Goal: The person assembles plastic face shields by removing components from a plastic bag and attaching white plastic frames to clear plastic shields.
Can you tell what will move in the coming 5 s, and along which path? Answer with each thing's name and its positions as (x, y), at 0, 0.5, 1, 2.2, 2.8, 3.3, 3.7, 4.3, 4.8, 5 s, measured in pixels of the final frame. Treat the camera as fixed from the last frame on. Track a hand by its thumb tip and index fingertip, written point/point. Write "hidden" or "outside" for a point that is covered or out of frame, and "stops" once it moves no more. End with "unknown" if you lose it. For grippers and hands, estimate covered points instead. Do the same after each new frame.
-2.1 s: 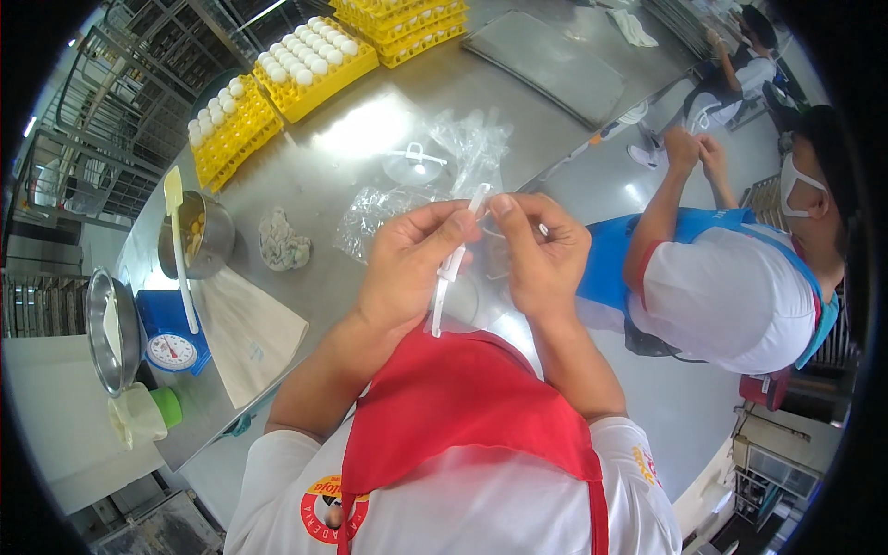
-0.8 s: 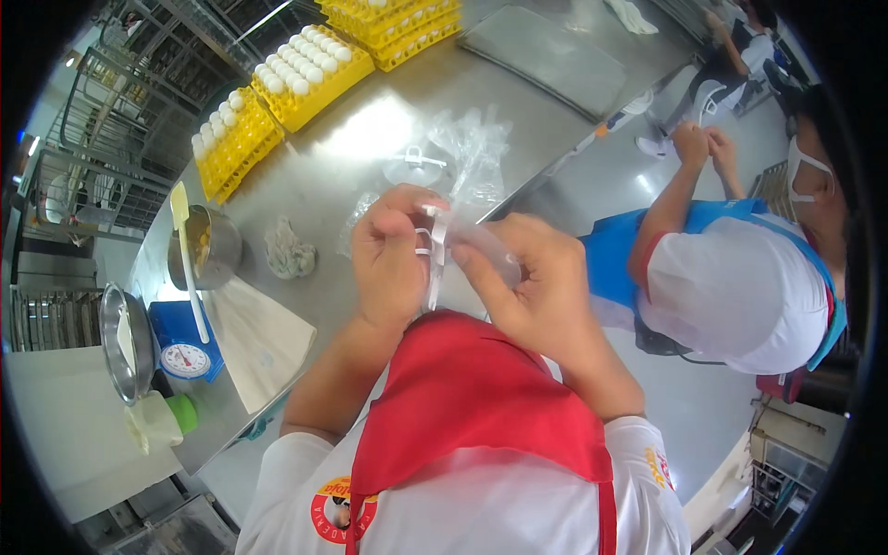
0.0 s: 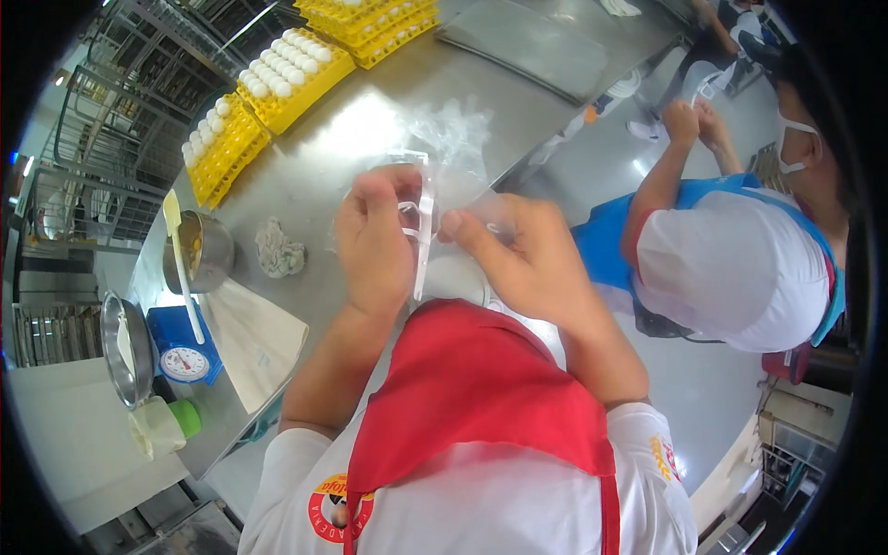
clear plastic face shield with white frame: (437, 225) (451, 234) (473, 242) (508, 244) (532, 205) (546, 204) (549, 198) (487, 210) (427, 240) (403, 246)
bunch of white elastic cords: hidden hidden hidden hidden (547, 224) (558, 238) (561, 227) (490, 238) hidden hidden
left hand: (355, 171)/(417, 175) (367, 171)/(428, 177) (407, 173)/(455, 192) (464, 181)/(500, 184) (481, 282)/(473, 228) (482, 266)/(473, 232) (486, 264)/(476, 233) (438, 263)/(425, 218) (355, 244)/(372, 210) (372, 243)/(378, 220)
right hand: (452, 223)/(460, 234) (469, 232)/(473, 242) (483, 238)/(482, 249) (532, 217)/(517, 241) (565, 185)/(546, 200) (580, 196)/(560, 204) (583, 185)/(560, 197) (510, 178)/(486, 204) (443, 218)/(434, 243) (417, 228)/(416, 248)

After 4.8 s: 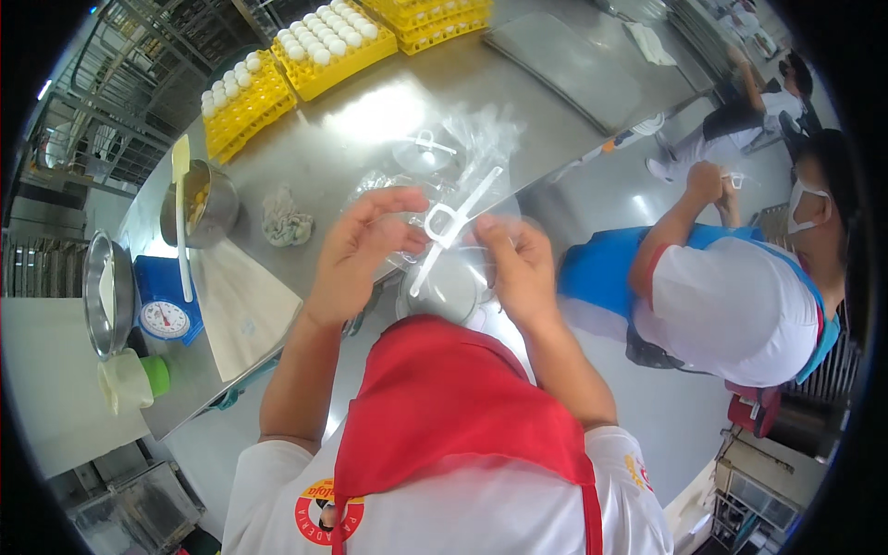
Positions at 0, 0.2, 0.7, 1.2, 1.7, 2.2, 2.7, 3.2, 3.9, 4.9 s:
clear plastic face shield with white frame: (462, 236) (436, 237) (412, 245) (483, 251) (533, 264) (551, 320) (466, 257) (478, 242) (396, 241) (422, 341)
white elastic ear loop: hidden hidden hidden hidden hidden hidden hidden hidden (516, 266) (464, 233)
bunch of white elastic cords: hidden hidden hidden hidden hidden (591, 276) (558, 288) (550, 279) (531, 286) (488, 260)
left hand: (398, 225)/(416, 195) (408, 228)/(415, 206) (402, 237)/(403, 230) (440, 289)/(443, 234) (492, 285)/(486, 259) (535, 291)/(535, 268) (440, 249)/(429, 239) (447, 238)/(420, 234) (367, 223)/(357, 226) (416, 304)/(415, 257)
right hand: (484, 218)/(467, 240) (456, 223)/(447, 242) (449, 234)/(447, 240) (525, 242)/(514, 258) (575, 264)/(559, 277) (568, 281)/(571, 294) (538, 291)/(549, 274) (525, 257)/(536, 271) (541, 294)/(533, 230) (509, 225)/(480, 209)

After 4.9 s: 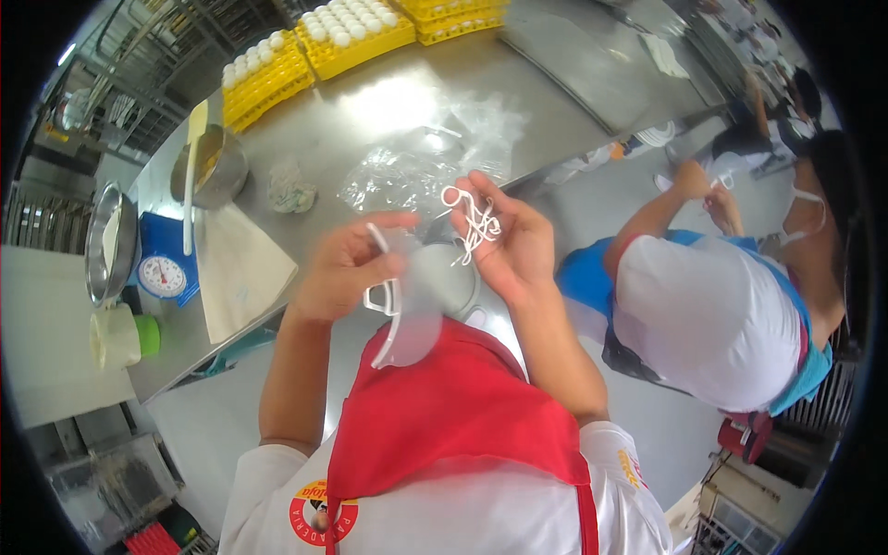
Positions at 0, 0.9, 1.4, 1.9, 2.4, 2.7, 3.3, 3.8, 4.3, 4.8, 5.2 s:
clear plastic face shield with white frame: (404, 297) (372, 196) (246, 257) (251, 274) (266, 271) (277, 274) (287, 282) (335, 326) (396, 378) (414, 398) (426, 406)
white elastic ear loop: (455, 198) (390, 159) (265, 216) (272, 235) (300, 229) (313, 234) (325, 250) (378, 293) (446, 340) (476, 352) (493, 360)
bunch of white elastic cords: (477, 226) (402, 175) (341, 216) (337, 213) (354, 234) (362, 229) hidden hidden hidden hidden (544, 423)
left hand: (401, 257)/(405, 215) (376, 174)/(382, 163) (246, 232)/(264, 211) (249, 257)/(272, 232) (270, 258)/(299, 228) (282, 258)/(312, 227) (292, 270)/(328, 246) (349, 316)/(382, 281) (415, 371)/(439, 326) (431, 393)/(459, 341) (447, 397)/(476, 346)
right hand: (500, 194)/(473, 178) (411, 153)/(398, 142) (344, 187)/(330, 191) (354, 181)/(334, 185) (371, 212)/(355, 207) (384, 207)/(367, 212) (412, 350)/(418, 348) (455, 396)/(453, 387) (501, 429)/(491, 422) (521, 434)/(518, 416) (571, 412)/(577, 391)

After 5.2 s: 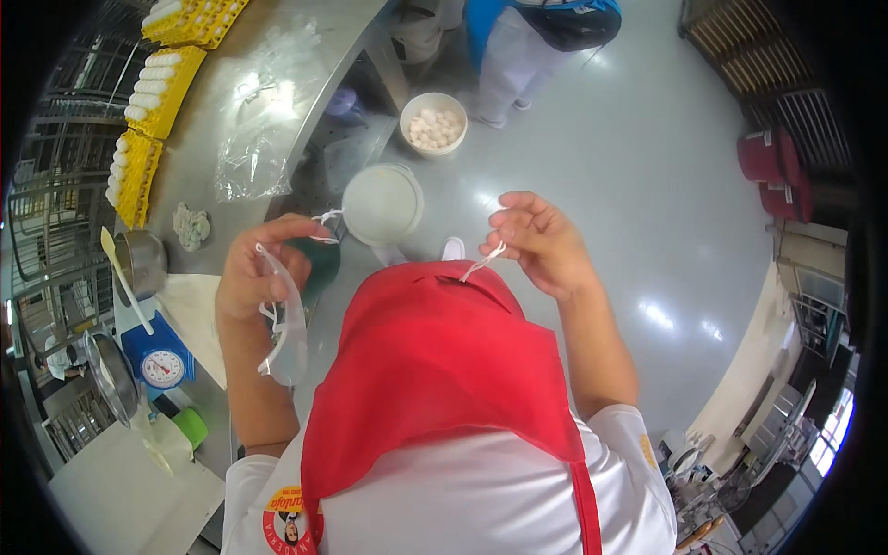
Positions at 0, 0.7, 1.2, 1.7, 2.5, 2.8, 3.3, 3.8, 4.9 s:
clear plastic face shield with white frame: (284, 314) (269, 338) (204, 345) (200, 305) (246, 253) (258, 222) (384, 89) (458, 26) outside
white elastic ear loop: (326, 225) (313, 262) (242, 274) (230, 238) (233, 208) (146, 413) outside outside (507, 9)
left hand: (279, 291)/(315, 225) (268, 324)/(312, 251) (198, 330)/(231, 272) (191, 281)/(214, 227) (229, 218)/(233, 217) (243, 190)/(248, 190) (357, 60)/(360, 66) (434, 5)/(436, 12) outside
right hand: (506, 227)/(499, 201) (362, 235)/(344, 200) (262, 270)/(261, 259) (245, 237)/(250, 225) (253, 218)/(255, 210) (160, 403)/(135, 381) outside outside outside

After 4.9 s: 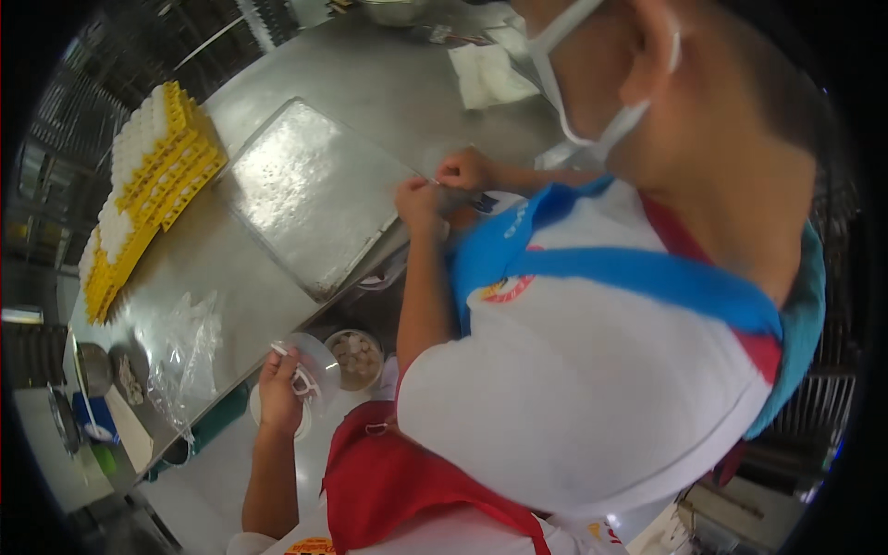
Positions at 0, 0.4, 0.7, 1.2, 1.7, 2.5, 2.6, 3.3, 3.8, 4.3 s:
clear plastic face shield with white frame: (308, 372) (308, 377) (301, 350) (277, 362) (319, 402) (330, 411) (331, 412) (301, 366) (290, 361) (292, 357)
white elastic ear loop: (377, 429) (387, 421) (370, 411) (322, 432) (293, 434) (327, 426) (329, 427) (335, 420) (340, 444) (350, 429)
left hand: (292, 350)/(296, 349) (288, 360)/(292, 350) (273, 338)/(285, 321) (242, 354)/(250, 331) (293, 386)/(303, 381) (320, 414)/(318, 403) (320, 413)/(319, 402) (281, 356)/(287, 350) (267, 354)/(271, 345) (269, 349)/(273, 342)
right hand: (417, 269)/(418, 263) (408, 292)/(412, 284) (384, 417)/(387, 416) (346, 447)/(349, 447) (323, 454)/(329, 454) (355, 445)/(363, 445) (357, 447)/(365, 447) (360, 434)/(352, 421) (366, 472)/(344, 442) (377, 429)/(354, 422)

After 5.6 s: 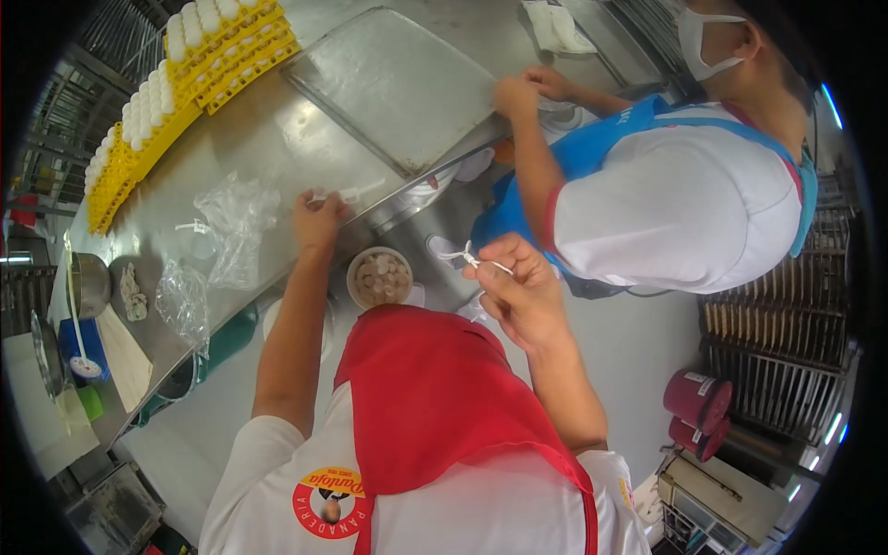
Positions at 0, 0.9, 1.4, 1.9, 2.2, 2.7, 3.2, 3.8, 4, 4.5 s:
white elastic ear loop: (472, 258) (452, 287) (456, 278) (457, 283) (453, 274) (445, 267) (466, 274) (474, 265) (465, 261) (455, 252)
left hand: (334, 193)/(319, 190) (324, 204)/(314, 200) (340, 238)/(314, 210) (439, 287)/(439, 275) (436, 281)/(440, 271) (408, 269)/(408, 265) (442, 277)/(443, 268) (441, 264)/(443, 256) (435, 260)/(438, 251) (418, 249)/(423, 243)
right hand: (484, 269)/(487, 255) (450, 298)/(451, 291) (457, 295)/(455, 287) (453, 285)/(452, 273) (465, 282)/(465, 271) (487, 272)/(488, 264) (485, 283)/(486, 272) (503, 274)/(504, 265) (492, 273)/(494, 265) (496, 262)/(494, 256)

